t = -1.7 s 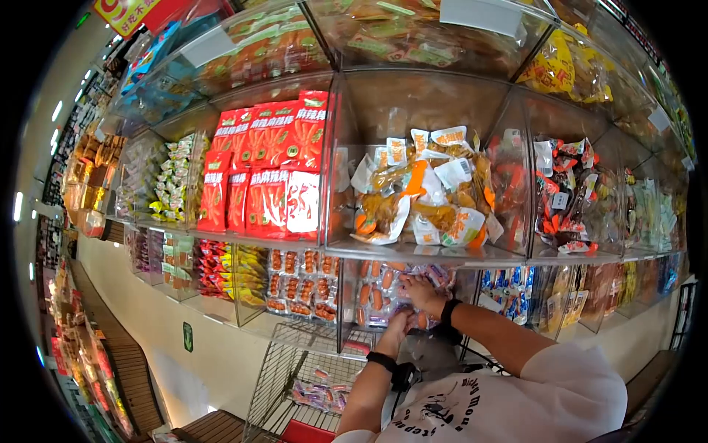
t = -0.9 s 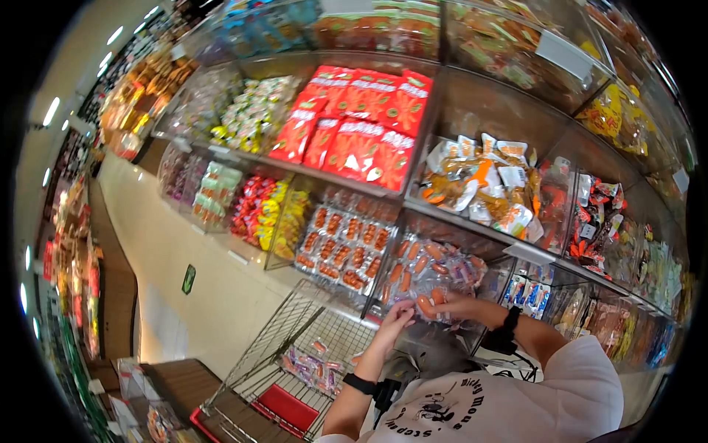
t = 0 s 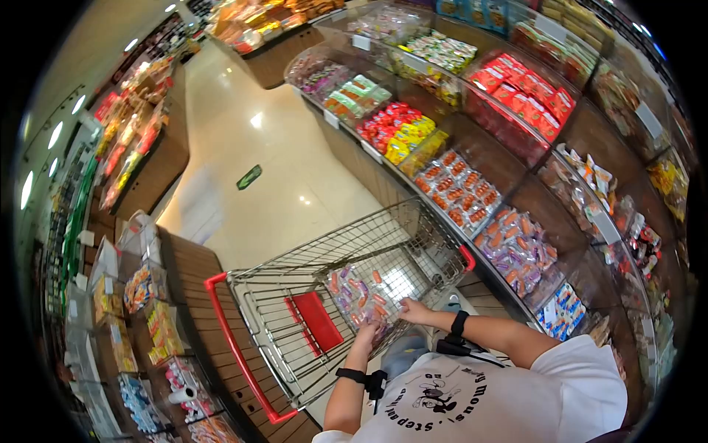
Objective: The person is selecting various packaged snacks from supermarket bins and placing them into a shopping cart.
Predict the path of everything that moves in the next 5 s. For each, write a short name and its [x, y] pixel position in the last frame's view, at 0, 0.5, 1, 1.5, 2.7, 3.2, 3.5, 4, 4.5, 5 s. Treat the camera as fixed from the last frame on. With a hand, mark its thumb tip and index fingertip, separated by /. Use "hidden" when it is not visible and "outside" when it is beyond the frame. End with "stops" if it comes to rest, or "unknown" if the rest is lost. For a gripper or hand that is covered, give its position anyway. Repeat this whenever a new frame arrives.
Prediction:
handful of wrapped mini sausages: hidden hidden [508, 247] hidden [384, 295] hidden hidden hidden hidden hidden
handful of wrapped mini sausages: hidden hidden hidden hidden hidden hidden hidden [499, 228] [488, 246] [503, 233]
left hand: [381, 321]/[375, 316] [473, 272]/[476, 269] [500, 249]/[498, 244] [499, 247]/[499, 246] [382, 285]/[384, 284] [400, 279]/[398, 276] [477, 245]/[479, 244] [501, 226]/[483, 235] [481, 239]/[473, 248] [504, 237]/[497, 240]
right hand: [399, 315]/[403, 304] [511, 269]/[511, 264] [521, 253]/[514, 256] [516, 239]/[513, 241] [381, 293]/[393, 271] [427, 281]/[425, 275] [503, 255]/[500, 252] [505, 225]/[502, 227] [493, 247]/[494, 251] [506, 241]/[505, 235]

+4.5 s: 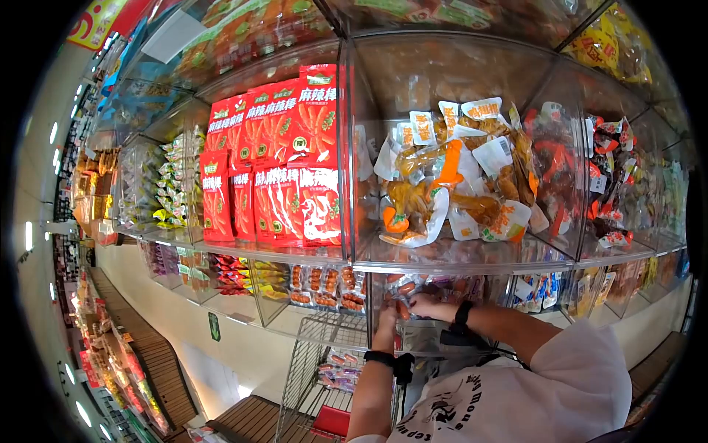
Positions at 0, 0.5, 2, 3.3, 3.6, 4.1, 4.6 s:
handful of wrapped mini sausages: hidden hidden hidden [389, 347] [361, 405] [367, 397] hidden
left hand: [391, 297]/[393, 301] [403, 312]/[401, 310] [385, 360]/[388, 352] [389, 360]/[388, 348] [366, 410]/[363, 402] [380, 400]/[374, 395] [376, 378]/[373, 366]
right hand: [405, 310]/[410, 307] [406, 320]/[403, 303] [422, 321]/[420, 312] [397, 367]/[392, 339] [370, 417]/[362, 394] [378, 406]/[365, 393] [400, 338]/[399, 330]

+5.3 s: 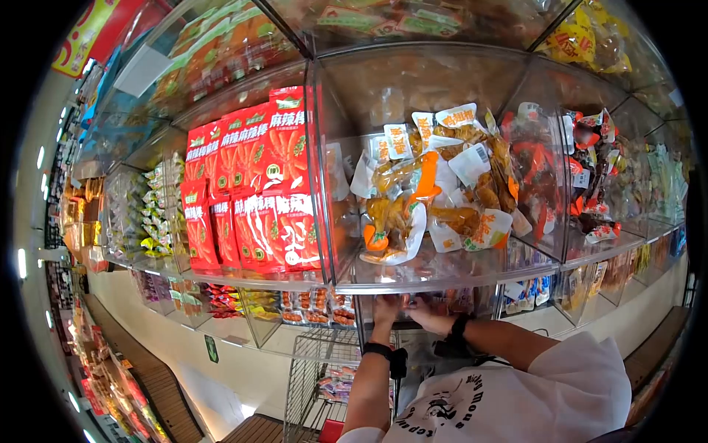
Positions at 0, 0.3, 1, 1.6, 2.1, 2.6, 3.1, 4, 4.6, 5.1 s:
handful of wrapped mini sausages: [403, 301] [404, 301] [368, 411] hidden hidden hidden hidden hidden hidden hidden
handful of wrapped mini sausages: hidden hidden hidden hidden [427, 323] [430, 306] [415, 335] [354, 409] hidden hidden
left hand: [399, 294]/[380, 292] [403, 299]/[405, 299] [365, 416]/[366, 407] [361, 415]/[352, 407] [404, 350]/[401, 338] [424, 307]/[421, 300] [412, 332]/[406, 325] [350, 410]/[338, 402] [417, 324]/[412, 313] [433, 310]/[434, 303]
right hand: [410, 303]/[418, 285] [404, 312]/[402, 297] [369, 414]/[367, 393] [377, 406]/[375, 397] [437, 328]/[440, 324] [433, 316]/[434, 316] [419, 339]/[410, 335] [369, 406]/[362, 395] [449, 309]/[447, 298] [448, 306]/[458, 293]

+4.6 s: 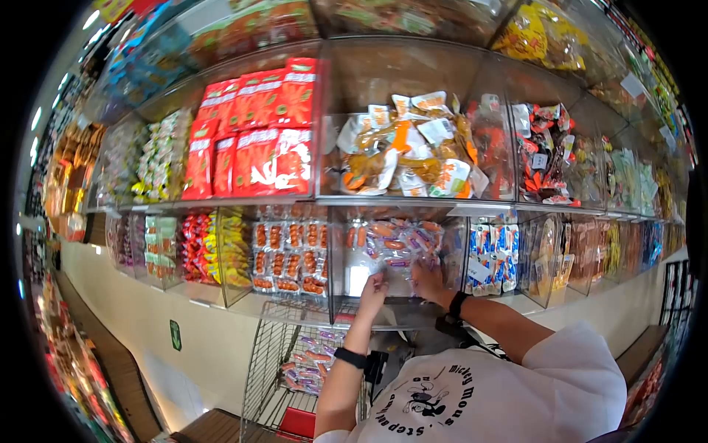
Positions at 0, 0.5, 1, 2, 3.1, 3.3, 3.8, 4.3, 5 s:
handful of wrapped mini sausages: hidden [407, 280] [396, 272] [396, 278] [295, 372] hidden hidden hidden hidden
handful of wrapped mini sausages: hidden hidden hidden hidden hidden hidden [388, 249] [399, 280] [353, 356]
left hand: [386, 285]/[381, 276] [401, 283]/[402, 277] [393, 276]/[390, 268] [393, 282]/[388, 277] [298, 379]/[284, 376] [320, 364]/[312, 354] [373, 280]/[375, 276] [393, 268]/[398, 269] [355, 360]/[350, 356]
right hand: [417, 280]/[415, 269] [416, 274]/[426, 262] [404, 278]/[414, 272] [391, 294]/[396, 281] [301, 366]/[298, 348] [329, 360]/[324, 350] [390, 262]/[386, 245] [400, 275]/[396, 266] [358, 368]/[351, 342]

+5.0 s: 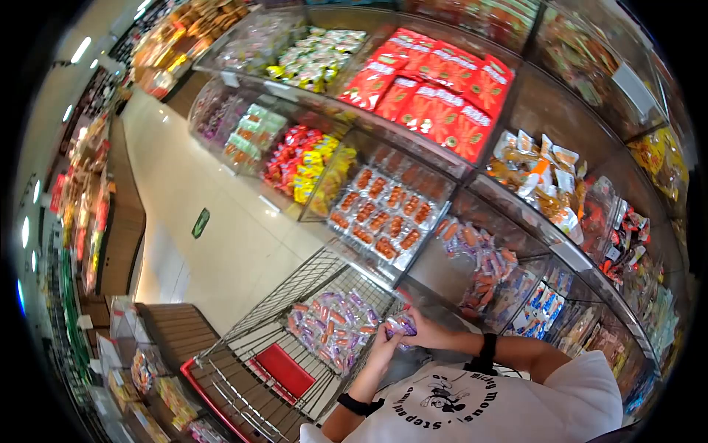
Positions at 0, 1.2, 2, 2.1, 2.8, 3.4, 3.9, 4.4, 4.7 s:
handful of wrapped mini sausages: hidden [470, 303] [466, 308] [469, 310] [372, 325] hidden hidden hidden hidden
left hand: [400, 331]/[396, 326] [471, 297]/[472, 297] [462, 307]/[467, 305] [459, 310]/[464, 308] [374, 334]/[367, 314] [380, 316]/[380, 303] [456, 285]/[456, 278] [454, 289]/[456, 285] [449, 291]/[449, 286]
right hand: [401, 340]/[407, 313] [468, 307]/[473, 295] [471, 317]/[468, 313] [466, 315]/[465, 314] [378, 333]/[378, 309] [423, 308]/[420, 302] [469, 302]/[470, 298] [470, 289]/[468, 294] [462, 290]/[464, 296]

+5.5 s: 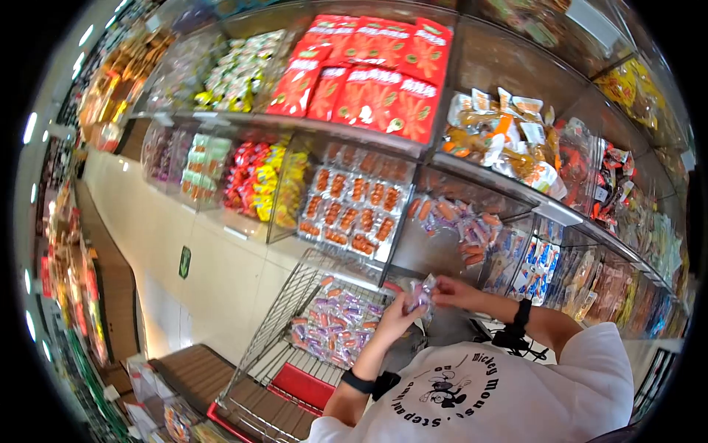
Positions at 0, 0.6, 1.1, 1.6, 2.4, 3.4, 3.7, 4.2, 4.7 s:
handful of wrapped mini sausages: hidden hidden [485, 230] [454, 242] [394, 319] hidden hidden hidden hidden
handful of wrapped mini sausages: hidden hidden hidden hidden hidden [470, 253] [468, 255] [431, 233] hidden
left hand: [423, 307]/[417, 298] [369, 331]/[372, 323] [430, 276]/[434, 269] [438, 262]/[440, 260] [398, 331]/[384, 314] [423, 281]/[428, 273] [417, 249]/[415, 246] [424, 239]/[423, 241] [429, 249]/[431, 251]
right hand: [434, 298]/[431, 293] [382, 331]/[377, 321] [471, 236]/[474, 228] [454, 243]/[456, 232] [398, 325]/[396, 298] [460, 268]/[459, 269] [445, 257]/[444, 258] [431, 240]/[434, 239] [440, 251]/[440, 248]

